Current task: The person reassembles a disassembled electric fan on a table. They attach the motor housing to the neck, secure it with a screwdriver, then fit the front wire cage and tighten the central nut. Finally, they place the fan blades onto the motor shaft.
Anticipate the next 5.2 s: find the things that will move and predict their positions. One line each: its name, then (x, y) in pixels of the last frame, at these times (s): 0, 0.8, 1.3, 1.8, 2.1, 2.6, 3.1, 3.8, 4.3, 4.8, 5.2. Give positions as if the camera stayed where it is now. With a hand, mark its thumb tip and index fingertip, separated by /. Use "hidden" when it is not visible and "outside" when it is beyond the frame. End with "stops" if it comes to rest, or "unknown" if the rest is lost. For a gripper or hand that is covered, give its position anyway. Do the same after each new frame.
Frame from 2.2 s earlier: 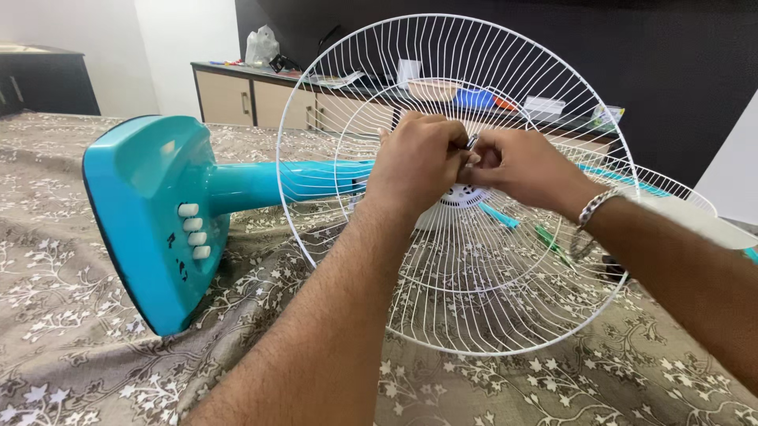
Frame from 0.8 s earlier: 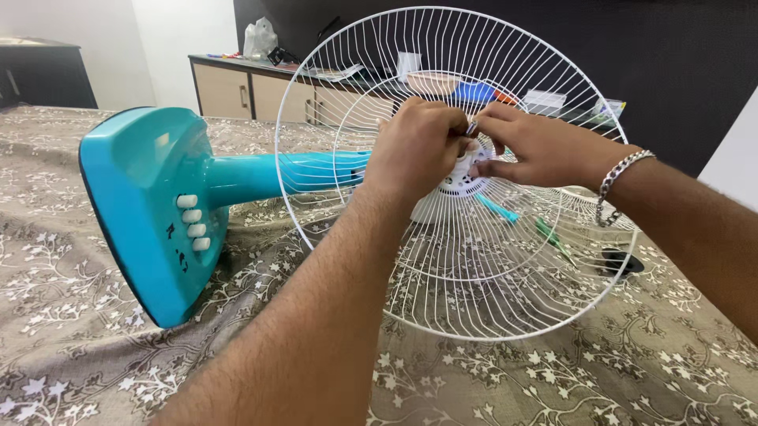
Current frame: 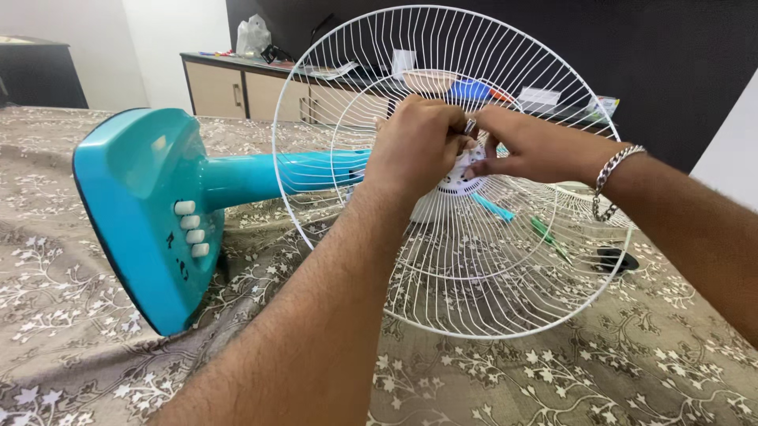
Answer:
white plastic locking nut: (470, 146) (471, 153) (473, 162) (478, 153) (476, 154) (478, 155) (475, 152) (473, 149) (478, 152) (477, 156) (478, 161)
left hand: (464, 131)/(460, 134) (468, 135)/(463, 141) (465, 135)/(465, 140) (475, 137)/(472, 137) (474, 138)/(469, 139) (472, 139)/(465, 141) (470, 135)/(465, 144) (470, 129)/(467, 130) (473, 139)/(474, 134) (472, 139)/(466, 148) (475, 141)/(467, 156)
right hand: (469, 178)/(468, 148) (467, 185)/(484, 149) (451, 177)/(486, 168) (481, 176)/(479, 150) (487, 168)/(492, 152) (472, 188)/(485, 144) (456, 177)/(488, 162) (474, 173)/(469, 150) (484, 168)/(479, 152) (477, 185)/(478, 147) (468, 191)/(488, 159)

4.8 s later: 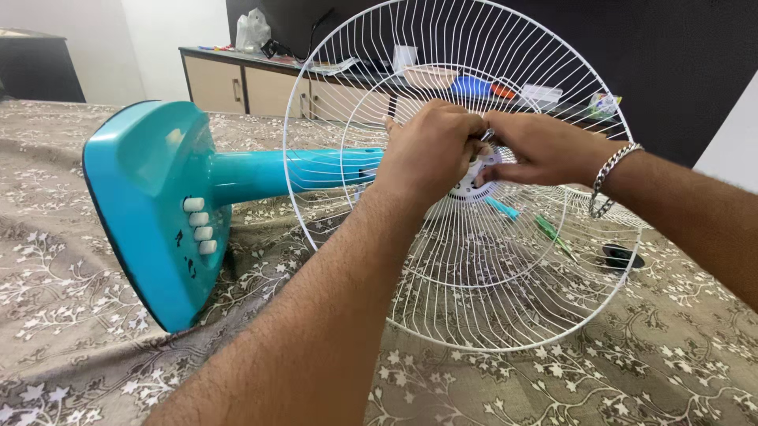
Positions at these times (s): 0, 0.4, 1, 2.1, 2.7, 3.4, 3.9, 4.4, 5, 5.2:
teal table fan with white wire rear guard: (358, 167) (358, 167) (358, 167) (357, 168) (351, 138) (357, 157) (358, 157) (358, 157) (328, 159) (328, 159)
white plastic locking nut: (483, 155) (484, 160) (482, 162) (462, 155) (455, 115) (449, 144) (448, 144) (454, 146) stops
translucent white three-blade fan propeller: (674, 215) (674, 215) (674, 215) (674, 215) (674, 215) (674, 215) (642, 205) outside (534, 66) (507, 89)
left hand: (480, 138)/(474, 147) (483, 140)/(474, 155) (482, 141)/(476, 149) (278, 134)/(295, 159) (268, 114)/(286, 119) (295, 132)/(302, 136) (322, 176)/(337, 181) (314, 182)/(332, 167) (357, 89)/(350, 45) (294, 83)/(317, 66)
right hand: (484, 185)/(484, 146) (475, 191)/(495, 158) (458, 187)/(496, 176) (618, 197)/(584, 225) (636, 157)/(585, 169) (618, 162)/(567, 202) (685, 220)/(731, 239) outside/(755, 142) (613, 135)/(595, 149) (593, 156)/(582, 171)

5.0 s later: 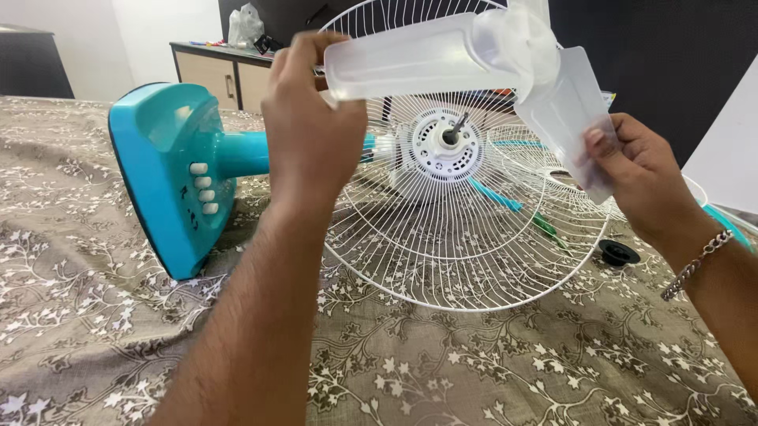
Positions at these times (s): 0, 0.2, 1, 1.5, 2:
translucent white three-blade fan propeller: (516, 47) (492, 72) (465, 113) hidden hidden
left hand: (348, 82)/(340, 39) (285, 75)/(308, 60) (333, 144)/(328, 133) (469, 113)/(468, 80) (487, 123)/(475, 77)
right hand: (595, 130)/(579, 144) (577, 151)/(566, 166) (557, 173)/(555, 147) (563, 171)/(547, 158) (560, 172)/(541, 160)

